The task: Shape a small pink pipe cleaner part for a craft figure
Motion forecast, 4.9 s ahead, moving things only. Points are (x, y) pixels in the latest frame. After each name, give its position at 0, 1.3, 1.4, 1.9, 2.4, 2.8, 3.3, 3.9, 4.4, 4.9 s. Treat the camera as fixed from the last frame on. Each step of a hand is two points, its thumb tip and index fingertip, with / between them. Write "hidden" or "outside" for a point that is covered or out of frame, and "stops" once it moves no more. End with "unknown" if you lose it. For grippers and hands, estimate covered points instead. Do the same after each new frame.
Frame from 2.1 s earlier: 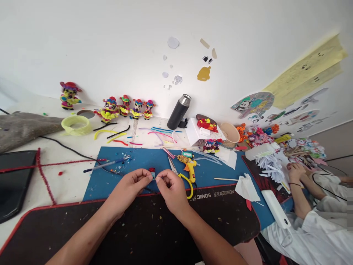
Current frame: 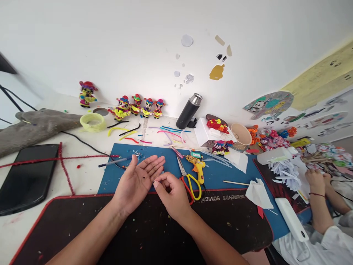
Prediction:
tiny dark pipe cleaner piece: (154, 181) (145, 183) stops
right hand: (155, 182)/(156, 186) (148, 185)/(148, 188) (149, 184)/(150, 187) (150, 181)/(150, 182) (148, 181)/(149, 183) (148, 182)/(148, 183) (151, 180)/(148, 180) (149, 183)/(145, 182) stops

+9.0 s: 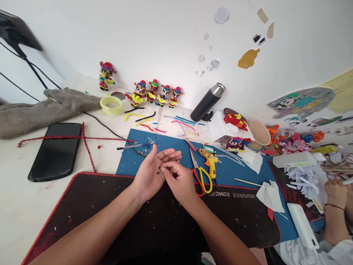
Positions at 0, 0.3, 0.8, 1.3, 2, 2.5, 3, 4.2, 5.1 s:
right hand: (163, 168)/(160, 170) (162, 168)/(161, 169) (164, 167)/(163, 167) (163, 169)/(162, 170) (163, 169)/(163, 172) (163, 171)/(162, 169) (163, 171)/(162, 172) (166, 172)/(166, 177) (164, 175)/(162, 174)

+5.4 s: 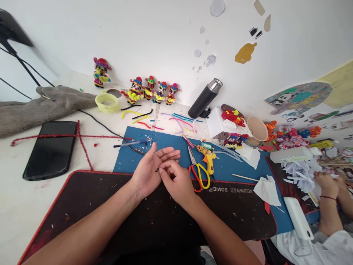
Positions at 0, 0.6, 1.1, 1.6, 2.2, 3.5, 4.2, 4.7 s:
tiny dark pipe cleaner piece: (158, 169) (157, 168) (156, 170) (157, 170) (174, 161) (175, 162) (172, 157) (134, 129)
left hand: (156, 142)/(172, 149) (154, 142)/(170, 147) (157, 142)/(171, 149) (157, 142)/(171, 149) (174, 151)/(170, 159) (178, 158)/(173, 163) (175, 154)/(170, 159) (139, 129)/(134, 134)
right hand: (161, 170)/(160, 171) (160, 170)/(159, 171) (159, 173)/(158, 172) (159, 172)/(158, 173) (175, 161)/(176, 164) (180, 162)/(178, 164) (179, 163)/(177, 165) (186, 162)/(183, 165)

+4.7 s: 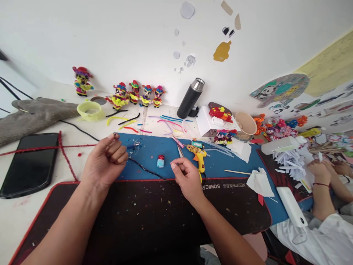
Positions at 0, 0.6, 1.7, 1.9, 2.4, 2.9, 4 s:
tiny dark pipe cleaner piece: (115, 135) (111, 135) (129, 140) (132, 140) (142, 146) (148, 150) (152, 153)
pink lighter: (178, 142) (178, 142) (178, 142) (177, 139) (163, 157) (162, 173) (159, 165)
left hand: (121, 135)/(116, 140) (116, 134)/(110, 140) (133, 138)/(121, 149) (134, 139)/(123, 151) (144, 143)/(134, 154) (150, 146)/(142, 156) (154, 149)/(150, 156)
right hand: (173, 163)/(172, 166) (169, 176)/(168, 179) (182, 141)/(184, 139) (174, 142)/(178, 139) (160, 151)/(163, 160) (159, 163)/(154, 169) (151, 165)/(158, 170)

